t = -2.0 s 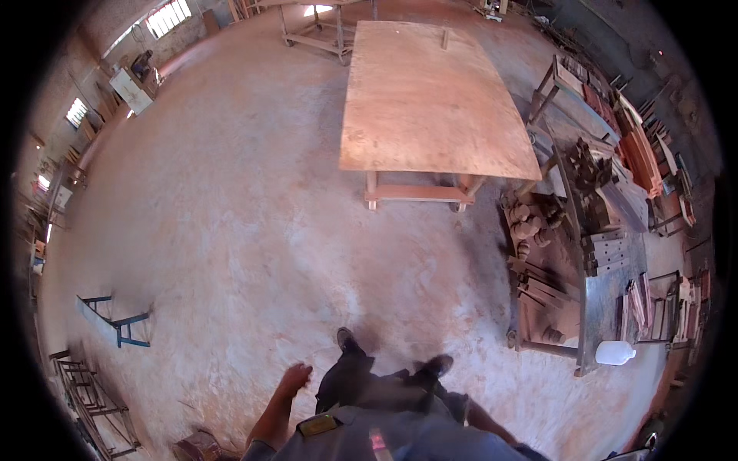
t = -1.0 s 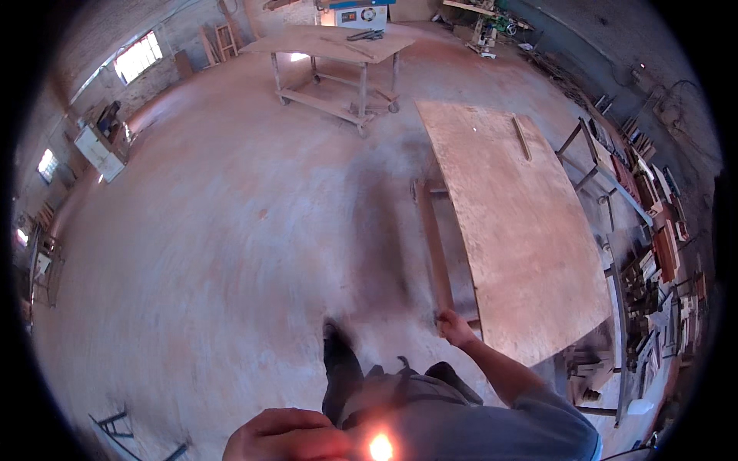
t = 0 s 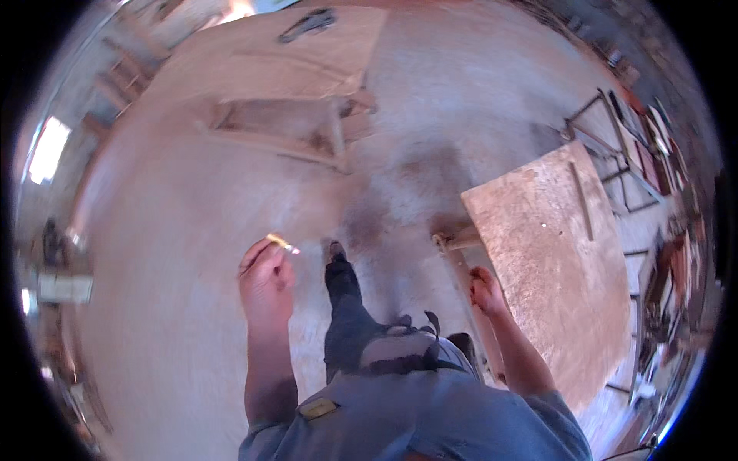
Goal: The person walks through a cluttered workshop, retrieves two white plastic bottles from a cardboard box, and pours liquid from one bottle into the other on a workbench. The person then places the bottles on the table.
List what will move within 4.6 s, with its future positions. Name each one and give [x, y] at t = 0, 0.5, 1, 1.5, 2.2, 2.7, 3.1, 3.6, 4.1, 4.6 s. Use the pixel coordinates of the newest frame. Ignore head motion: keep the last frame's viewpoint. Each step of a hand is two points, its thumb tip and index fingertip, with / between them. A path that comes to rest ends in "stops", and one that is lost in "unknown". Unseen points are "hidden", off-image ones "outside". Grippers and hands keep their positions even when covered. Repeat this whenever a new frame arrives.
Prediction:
cigarette: [283, 243] [361, 259] [587, 288] outside outside outside outside outside stops
left hand: [275, 247]/[278, 242] [393, 73]/[391, 66] [579, 322]/[603, 276] outside unknown
right hand: [470, 283]/[465, 275] [455, 277]/[450, 270] [363, 393]/[368, 390] [339, 423]/[343, 421] outside outside outside outside outside outside

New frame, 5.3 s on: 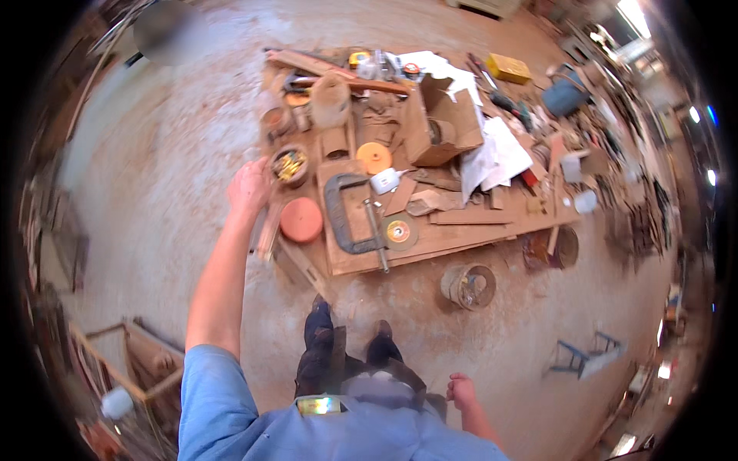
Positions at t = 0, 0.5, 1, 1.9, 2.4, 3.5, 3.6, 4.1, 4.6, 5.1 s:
left hand: [264, 173]/[264, 168] [359, 423]/[365, 424] [451, 442]/[453, 438] outside outside outside outside outside outside outside
right hand: [450, 384]/[449, 376] [478, 318]/[481, 321] [389, 391]/[392, 386] outside outside outside outside outside outside outside

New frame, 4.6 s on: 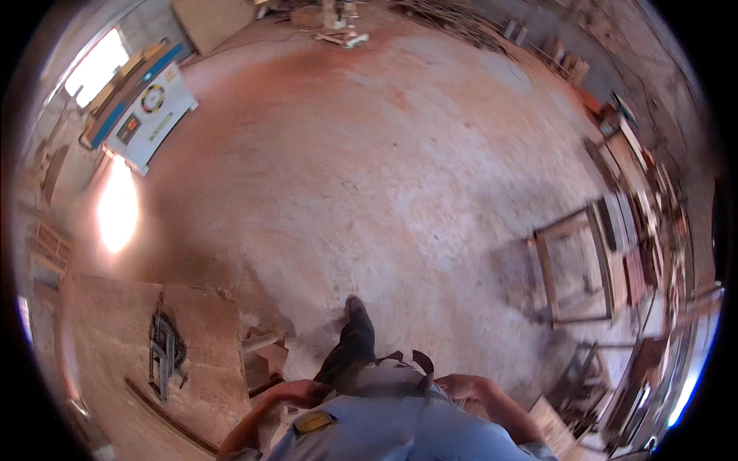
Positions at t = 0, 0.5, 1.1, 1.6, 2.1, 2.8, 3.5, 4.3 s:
left hand: [325, 401]/[329, 392] [305, 279]/[311, 283] [274, 147]/[280, 154] [256, 109]/[260, 117] [250, 81]/[252, 88] [211, 65]/[216, 69] [200, 76]/[204, 80] [226, 33]/[226, 36]
right hand: [436, 402]/[423, 389] [405, 254]/[398, 256] [344, 136]/[342, 142] [328, 91]/[327, 102] [318, 71]/[318, 80] [251, 36]/[253, 40] [236, 15]/[238, 16] [274, 45]/[273, 46]

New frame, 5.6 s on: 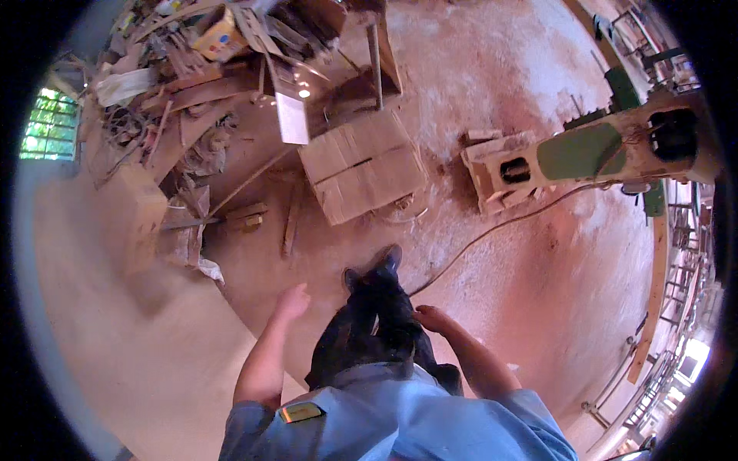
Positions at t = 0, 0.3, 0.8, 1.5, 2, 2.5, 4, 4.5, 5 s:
white plastic bottle: hidden hidden hidden hidden hidden [327, 172] [308, 207] [251, 277] [308, 263]
left hand: [308, 294]/[305, 285] [326, 276]/[324, 266] [337, 198]/[335, 182] [368, 226]/[370, 220] [372, 209]/[372, 201] [335, 220]/[332, 221] [292, 222]/[281, 210] [245, 289]/[233, 283] [316, 281]/[298, 274]
right hand: [409, 319]/[413, 310] [383, 323]/[392, 311] [364, 312]/[379, 305] [365, 310]/[377, 303] [366, 312]/[379, 304] [367, 313]/[380, 303] [370, 222]/[369, 211] [359, 187]/[362, 175] [342, 297]/[324, 242]

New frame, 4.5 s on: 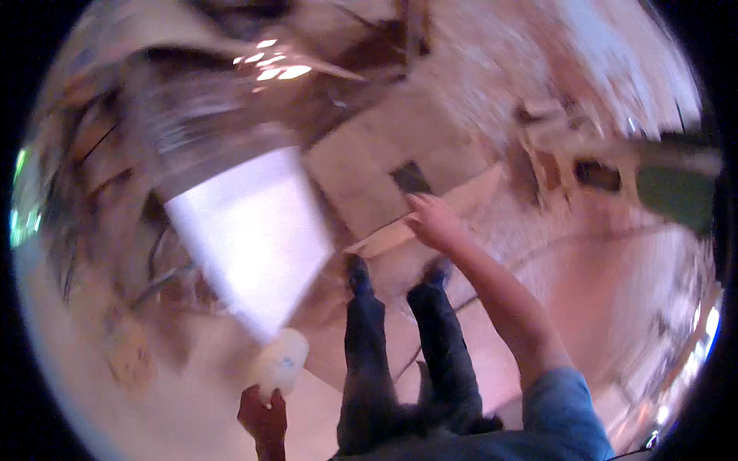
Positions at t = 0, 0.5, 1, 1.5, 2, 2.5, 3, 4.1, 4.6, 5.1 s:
white plastic bottle: [280, 364] [372, 455] outside outside outside outside outside [385, 445] [346, 460] outside
small cardboard box of bottles: [398, 167] [415, 179] stops
long cardboard box of cans: [125, 346] [125, 346] [125, 346] [96, 296] [84, 320] [99, 287] [113, 249] [125, 269] [113, 332] hidden
left hand: [277, 390]/[261, 385] outside/[359, 460] outside [131, 338]/[123, 332] [94, 335]/[92, 311] [95, 278]/[96, 263] [68, 216]/[70, 206] [62, 239]/[70, 228] [79, 349]/[56, 336] outside
right hand: [408, 219]/[409, 198] [411, 437]/[389, 412] [458, 356]/[387, 348] outside/[244, 436] outside/[271, 416] [358, 459]/[296, 391] outside/[286, 454] [457, 401]/[384, 382] [442, 426]/[379, 410] outside/[520, 453]

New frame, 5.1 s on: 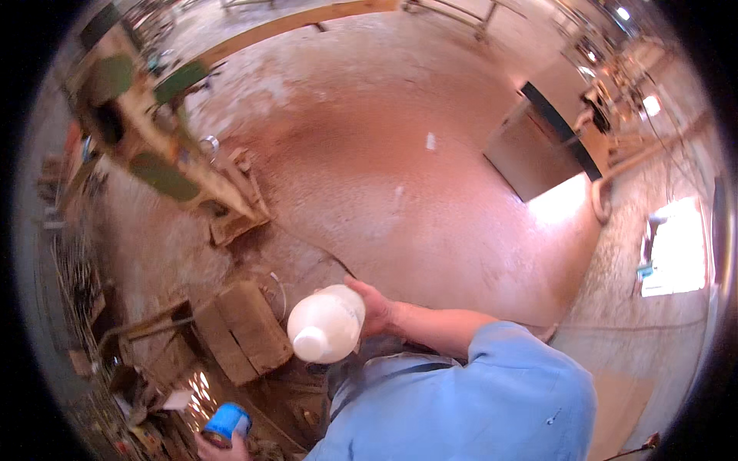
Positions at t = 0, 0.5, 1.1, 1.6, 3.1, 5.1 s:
white plastic bottle: [325, 325] [518, 217] [516, 139] [503, 55] outside outside
blue metal can with red cap: [226, 425] [393, 121] [469, 30] [440, 4] outside outside
left hand: [232, 436]/[194, 426] [379, 148]/[365, 74] [462, 43]/[461, 6] [437, 4]/outside outside outside
right hand: [344, 276]/[311, 296] [531, 219]/[506, 201] [529, 142]/[512, 130] [518, 63]/[504, 51] outside outside

